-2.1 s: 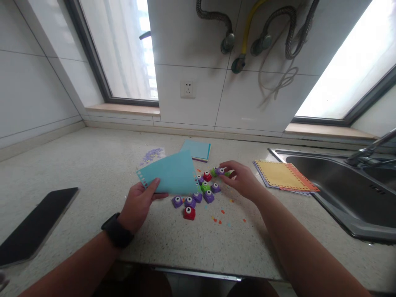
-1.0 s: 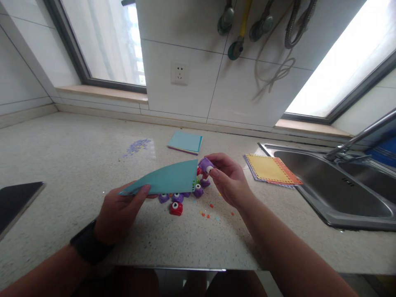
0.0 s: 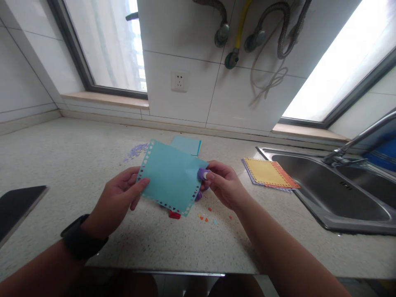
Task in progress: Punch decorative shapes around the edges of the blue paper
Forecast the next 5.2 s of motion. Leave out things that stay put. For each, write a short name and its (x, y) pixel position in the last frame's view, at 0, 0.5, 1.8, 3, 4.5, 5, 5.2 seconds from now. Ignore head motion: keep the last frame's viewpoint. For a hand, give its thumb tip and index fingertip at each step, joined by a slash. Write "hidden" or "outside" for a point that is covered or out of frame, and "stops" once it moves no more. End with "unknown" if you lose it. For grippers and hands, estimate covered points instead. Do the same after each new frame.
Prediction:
blue paper sheet with punched edges: (173, 177) (163, 168) (159, 173) (159, 173) (158, 171) (158, 171) (161, 174)
purple craft punch: (202, 175) (197, 172) (186, 184) (186, 185) (189, 182) (205, 168) (208, 171)
left hand: (150, 181)/(149, 174) (150, 179)/(154, 172) (158, 186)/(157, 197) (157, 188)/(156, 201) (158, 187)/(154, 204) (157, 185)/(153, 202) (157, 187)/(151, 203)
right hand: (205, 175)/(203, 170) (199, 171)/(199, 168) (185, 182)/(187, 188) (185, 183)/(187, 190) (188, 180)/(191, 185) (204, 168)/(202, 168) (206, 171)/(206, 171)

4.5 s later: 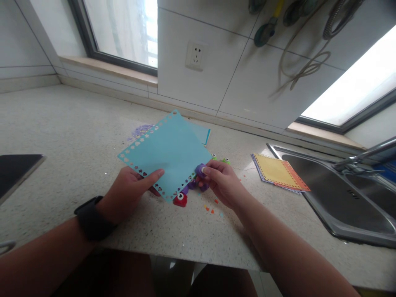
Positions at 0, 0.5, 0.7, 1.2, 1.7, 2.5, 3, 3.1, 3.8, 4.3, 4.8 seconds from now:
blue paper sheet with punched edges: (167, 154) (167, 155) (170, 158) (175, 169) (181, 173) (181, 175) stops
purple craft punch: (200, 171) (218, 158) (219, 162) (216, 168) stops
left hand: (165, 172)/(161, 189) (165, 170)/(159, 187) (165, 172)/(157, 188) (168, 174)/(169, 174) (169, 176)/(171, 173) (168, 178)/(172, 173) stops
right hand: (200, 168)/(202, 174) (217, 158)/(214, 158) (217, 161)/(217, 162) (215, 169)/(212, 173) (213, 165)/(211, 170) (218, 174)/(217, 172) (215, 170)/(215, 170) (215, 169)/(217, 169) (217, 174)/(215, 170) (217, 176)/(213, 173) (219, 173)/(213, 169)

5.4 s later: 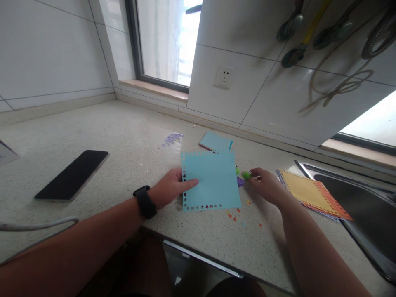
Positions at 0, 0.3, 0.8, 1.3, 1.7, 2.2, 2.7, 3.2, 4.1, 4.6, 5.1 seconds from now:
blue paper sheet with punched edges: (210, 181) (208, 178) (207, 177) (208, 177) (209, 178) (203, 170) (201, 164) (197, 160) (197, 161) (200, 166) (198, 165)
green craft punch: (246, 175) (245, 176) (245, 175) (246, 175) (246, 174) (255, 163) (247, 169) (241, 177) (231, 177) (228, 178) (227, 180)
left hand: (200, 182)/(203, 176) (198, 179)/(201, 175) (197, 177)/(200, 172) (198, 178)/(201, 173) (198, 178)/(201, 174) (195, 173)/(196, 172) (194, 169)/(194, 166) (191, 167)/(191, 167) (191, 169)/(191, 168) (197, 177)/(193, 182) (198, 183)/(190, 188)
right hand: (250, 179)/(249, 173) (250, 178)/(248, 174) (245, 179)/(245, 175) (244, 177)/(244, 174) (245, 175)/(245, 173) (253, 165)/(253, 160) (252, 167)/(247, 163) (242, 178)/(237, 174) (232, 178)/(227, 176) (229, 176)/(224, 180) (227, 177)/(227, 186)

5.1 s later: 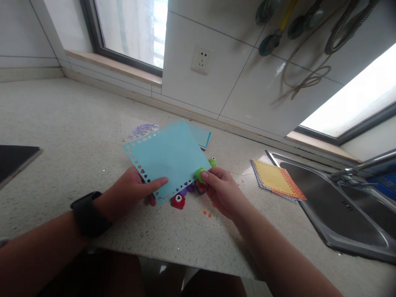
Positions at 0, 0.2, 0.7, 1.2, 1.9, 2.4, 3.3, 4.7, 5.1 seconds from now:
left hand: (169, 180)/(159, 187) (169, 181)/(156, 190) (169, 183)/(151, 195) stops

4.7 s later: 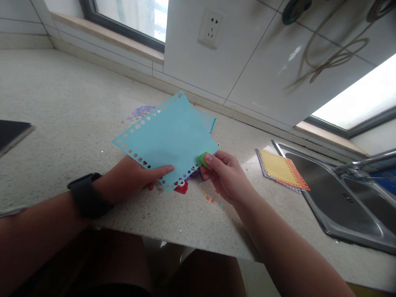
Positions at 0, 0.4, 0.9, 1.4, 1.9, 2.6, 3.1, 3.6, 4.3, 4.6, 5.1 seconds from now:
blue paper sheet with punched edges: (168, 140) (169, 140) (169, 140) (169, 141) (169, 141) (178, 144) (181, 150) stops
green craft punch: (204, 159) (204, 159) (204, 160) (204, 161) (210, 157) (226, 147) (223, 153) (222, 154) (223, 154) hidden hidden
left hand: (175, 170)/(156, 176) (174, 170)/(154, 177) (175, 170)/(157, 175) (175, 170)/(159, 174) (173, 168)/(155, 175) (173, 163)/(175, 157) (172, 164)/(177, 156) (173, 164)/(179, 159) (173, 163)/(180, 158) (173, 164)/(178, 162) (174, 163)/(178, 163)
right hand: (204, 154)/(208, 166) (204, 154)/(208, 166) (204, 154)/(208, 166) (204, 155)/(207, 166) (210, 149)/(212, 161) (228, 142)/(223, 147) (223, 149)/(222, 152) (222, 151)/(221, 158) (234, 141)/(229, 145) (223, 147)/(217, 156) (215, 156)/(212, 156)

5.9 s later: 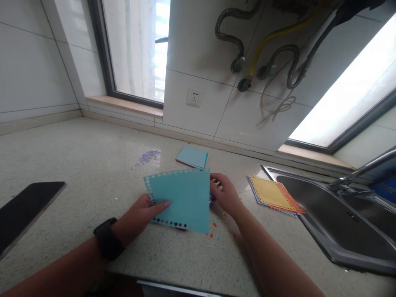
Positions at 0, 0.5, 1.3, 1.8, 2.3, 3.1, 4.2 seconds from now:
blue paper sheet with punched edges: (181, 199) (178, 187) (176, 191) (178, 199) (173, 201) (173, 200) (171, 189)
red craft punch: hidden hidden (226, 176) (232, 186) (228, 194) (225, 194) (211, 196)
left hand: (171, 201)/(176, 200) (168, 193)/(166, 201) (171, 199)/(164, 206) (172, 204)/(162, 215) (168, 202)/(159, 213) (168, 203)/(156, 219) (166, 192)/(158, 214)
right hand: (209, 182)/(206, 178) (204, 187)/(204, 185) (231, 173)/(231, 173) (224, 200)/(233, 179) (218, 210)/(226, 186) (217, 208)/(223, 186) (206, 207)/(205, 191)

